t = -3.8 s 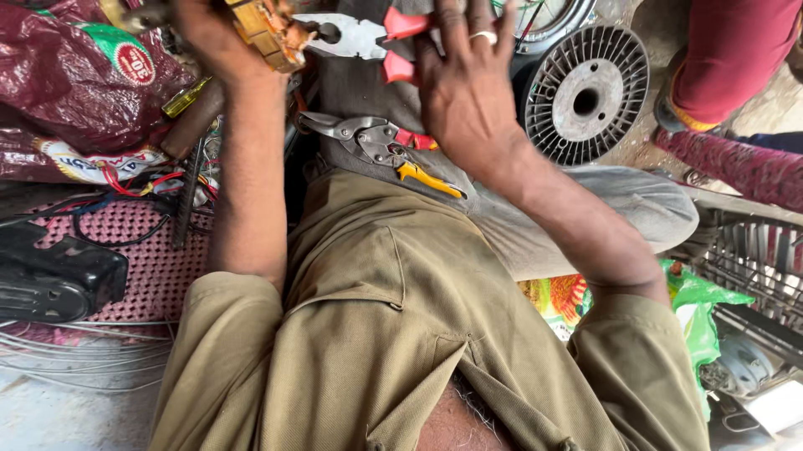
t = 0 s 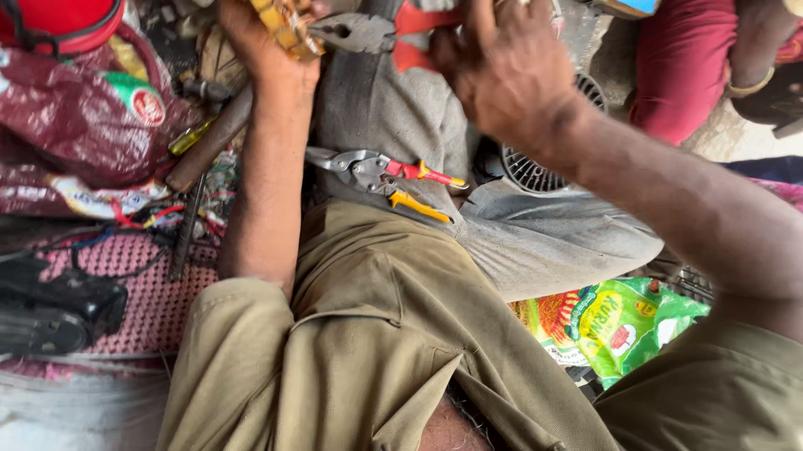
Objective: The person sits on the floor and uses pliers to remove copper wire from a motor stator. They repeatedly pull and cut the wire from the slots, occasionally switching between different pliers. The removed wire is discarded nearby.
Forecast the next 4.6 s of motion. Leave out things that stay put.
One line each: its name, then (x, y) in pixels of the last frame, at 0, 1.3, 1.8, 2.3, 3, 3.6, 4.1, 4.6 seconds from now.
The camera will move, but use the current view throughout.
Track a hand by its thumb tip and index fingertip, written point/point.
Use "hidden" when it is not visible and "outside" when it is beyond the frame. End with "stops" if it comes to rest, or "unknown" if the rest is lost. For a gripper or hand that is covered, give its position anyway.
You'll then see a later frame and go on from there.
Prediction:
round motor stator with copper windings: (286, 25) (304, 43) (303, 66) (299, 39) (321, 33) (336, 7) (327, 44) (226, 52)
red-handled combination pliers: (389, 35) (406, 72) (393, 66) (388, 89) (391, 114) (397, 103) (387, 56) outside
left hand: outside outside (269, 5)/(293, 21) outside (257, 8)/outside (300, 0)/outside outside (192, 2)/outside
right hand: (455, 67)/(454, 35) (445, 114)/(433, 71) (464, 97)/(449, 56) (410, 119)/(426, 102) (390, 136)/(386, 122) (381, 130)/(394, 123) (408, 77)/(399, 48) outside

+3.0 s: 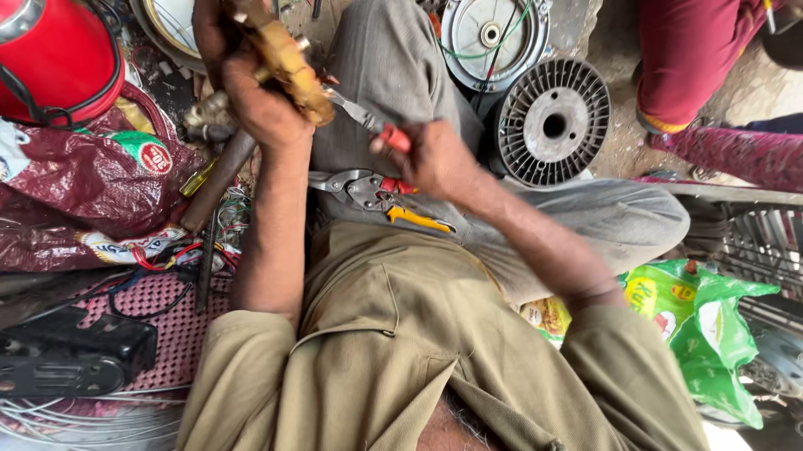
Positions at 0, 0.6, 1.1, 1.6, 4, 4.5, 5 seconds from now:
round motor stator with copper windings: (289, 69) (300, 41) (307, 73) (215, 96) (379, 88) stops
red-handled combination pliers: (380, 128) (384, 116) (373, 70) outside (460, 132) hidden hidden
left hand: (232, 53)/outside (273, 38)/outside (299, 9)/outside (182, 54)/(214, 39) unknown
right hand: (382, 150)/(377, 136) (372, 145)/(385, 136) (397, 87)/(384, 61) outside (452, 146)/(464, 126) (458, 92)/(480, 26) (480, 130)/(463, 126)

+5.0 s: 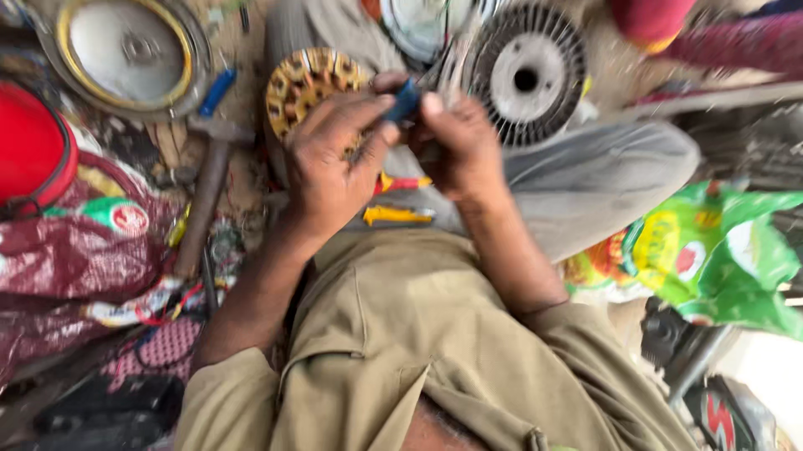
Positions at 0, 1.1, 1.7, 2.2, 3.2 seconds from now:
round motor stator with copper windings: (314, 91) (343, 82) (336, 76) (319, 74) (289, 50)
blue-handled pliers: (420, 85) (388, 140) (391, 146) (383, 135) (318, 109)
left hand: (371, 123)/(364, 100) (328, 78)/(318, 19) (326, 78)/(315, 13) (305, 77)/(287, 3) (288, 58)/outside
right hand: (427, 108)/(410, 107) (385, 144)/(376, 167) (396, 140)/(382, 171) (368, 138)/(370, 141) (305, 141)/(311, 115)

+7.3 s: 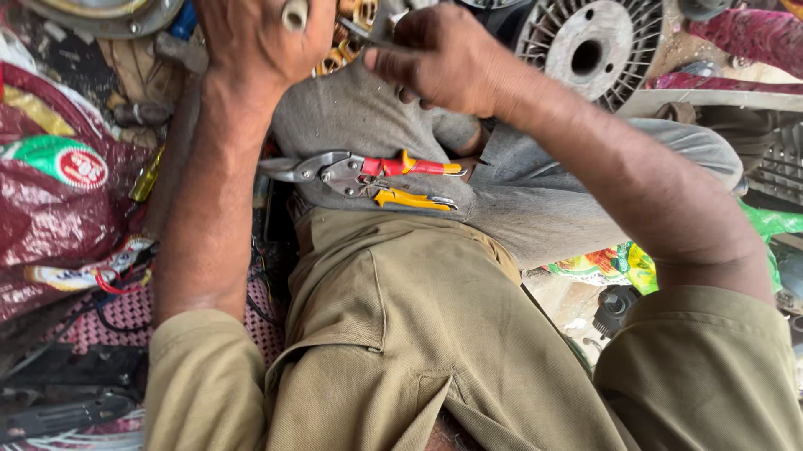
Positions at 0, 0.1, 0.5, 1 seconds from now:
round motor stator with copper windings: hidden (347, 16) (314, 3) (331, 6)
blue-handled pliers: (379, 45) (384, 53) (349, 85) (397, 54)
right hand: (368, 59)/(389, 51) (369, 91)/(387, 49) (345, 95)/(360, 74) (372, 75)/(399, 57)

